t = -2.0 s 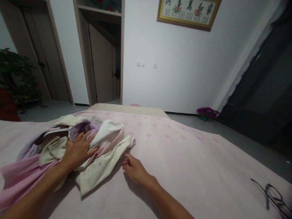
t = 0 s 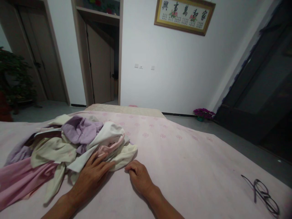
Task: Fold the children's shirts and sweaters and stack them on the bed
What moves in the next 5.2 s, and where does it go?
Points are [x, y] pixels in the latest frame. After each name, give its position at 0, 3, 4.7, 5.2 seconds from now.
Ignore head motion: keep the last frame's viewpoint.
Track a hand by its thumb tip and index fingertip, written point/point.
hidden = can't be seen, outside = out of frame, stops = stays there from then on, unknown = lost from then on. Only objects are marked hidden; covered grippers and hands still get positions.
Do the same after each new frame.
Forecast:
white child's shirt with pink sleeves: [106, 140] [180, 163] [156, 163] [155, 144]
pile of pastel children's clothes: [59, 152] [68, 141] [82, 136] [82, 136]
left hand: [106, 168]/[115, 163] [93, 124]/[89, 120] [134, 138]/[132, 142] unknown
right hand: [132, 173]/[125, 172] [186, 148]/[180, 149] [174, 146]/[174, 148] [205, 125]/[203, 127]

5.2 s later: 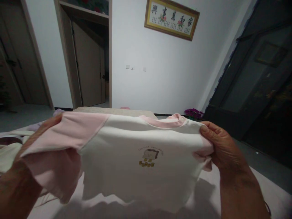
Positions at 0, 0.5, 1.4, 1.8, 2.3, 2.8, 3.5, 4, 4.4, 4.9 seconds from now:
white child's shirt with pink sleeves: [139, 161] [132, 182] [132, 183] [134, 189] [135, 193] [135, 189] [133, 194] [134, 189] [132, 187] [127, 187]
pile of pastel children's clothes: [14, 146] [14, 146] [14, 146] [14, 146] [14, 146] [14, 146] [14, 146] [14, 146] [14, 146] [16, 152]

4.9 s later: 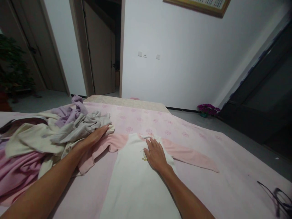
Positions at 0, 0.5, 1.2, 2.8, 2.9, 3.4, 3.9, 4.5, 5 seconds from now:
white child's shirt with pink sleeves: [141, 175] [140, 176] [146, 171] [141, 171] [141, 171] [141, 171] [141, 171] [141, 171] [145, 169]
pile of pastel children's clothes: [58, 134] [45, 134] [60, 129] [32, 137] [31, 137] [50, 136] stops
right hand: [145, 149]/[147, 141] [145, 149]/[147, 141] [157, 136]/[157, 137] [136, 157]/[137, 146] [136, 157]/[137, 146] [131, 165]/[132, 151] [130, 206]/[122, 194] [173, 159]/[167, 157] [195, 150]/[196, 152]

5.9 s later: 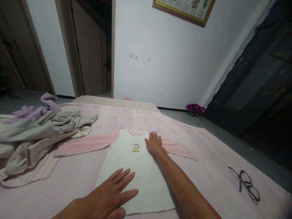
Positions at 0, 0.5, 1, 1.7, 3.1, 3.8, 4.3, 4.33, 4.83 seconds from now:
left hand: [123, 215]/[139, 195] [130, 142]/[129, 136] [121, 141]/[123, 136] [90, 147]/[91, 137] [85, 145]/[86, 138] stops

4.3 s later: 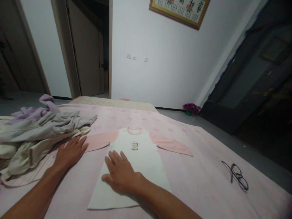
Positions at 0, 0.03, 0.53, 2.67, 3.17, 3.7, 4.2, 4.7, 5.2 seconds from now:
white child's shirt with pink sleeves: [134, 163] [134, 163] [134, 163] [134, 167] [141, 167] [140, 170] [140, 162] stops
left hand: [86, 144]/[86, 138] [86, 144]/[86, 138] [85, 144]/[86, 137] [102, 180]/[95, 184] [117, 177]/[117, 178] [130, 140]/[129, 144] [126, 139]/[128, 135] [127, 136]/[128, 133] [131, 139]/[129, 132]
right hand: [101, 177]/[106, 158] [99, 183]/[104, 161] [129, 165]/[130, 150] [136, 158]/[135, 149] [153, 136]/[154, 138] [140, 148]/[133, 145] [125, 180]/[122, 178] [124, 184]/[123, 183] [111, 196]/[112, 172]

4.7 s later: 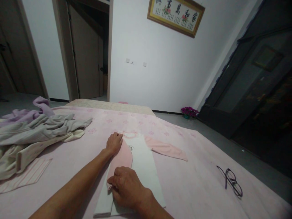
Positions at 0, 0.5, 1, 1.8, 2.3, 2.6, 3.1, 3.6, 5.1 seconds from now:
white child's shirt with pink sleeves: [132, 165] [133, 167] [133, 167] [134, 169] [135, 171] [134, 171] [126, 169] [128, 168] [128, 166]
left hand: [122, 139]/[123, 137] [126, 142]/[124, 135] [128, 151]/[129, 145] [137, 156]/[136, 146] [131, 143]/[132, 143] [128, 132]/[129, 133] [121, 126]/[123, 126] [138, 167]/[145, 162] [139, 199]/[143, 195]
right hand: [115, 190]/[113, 189] [99, 202]/[102, 177] [149, 164]/[144, 160] [163, 142]/[162, 136] [153, 162]/[154, 153] [149, 172]/[147, 162] [140, 165]/[137, 163] [144, 136]/[143, 140] [140, 140]/[141, 134]

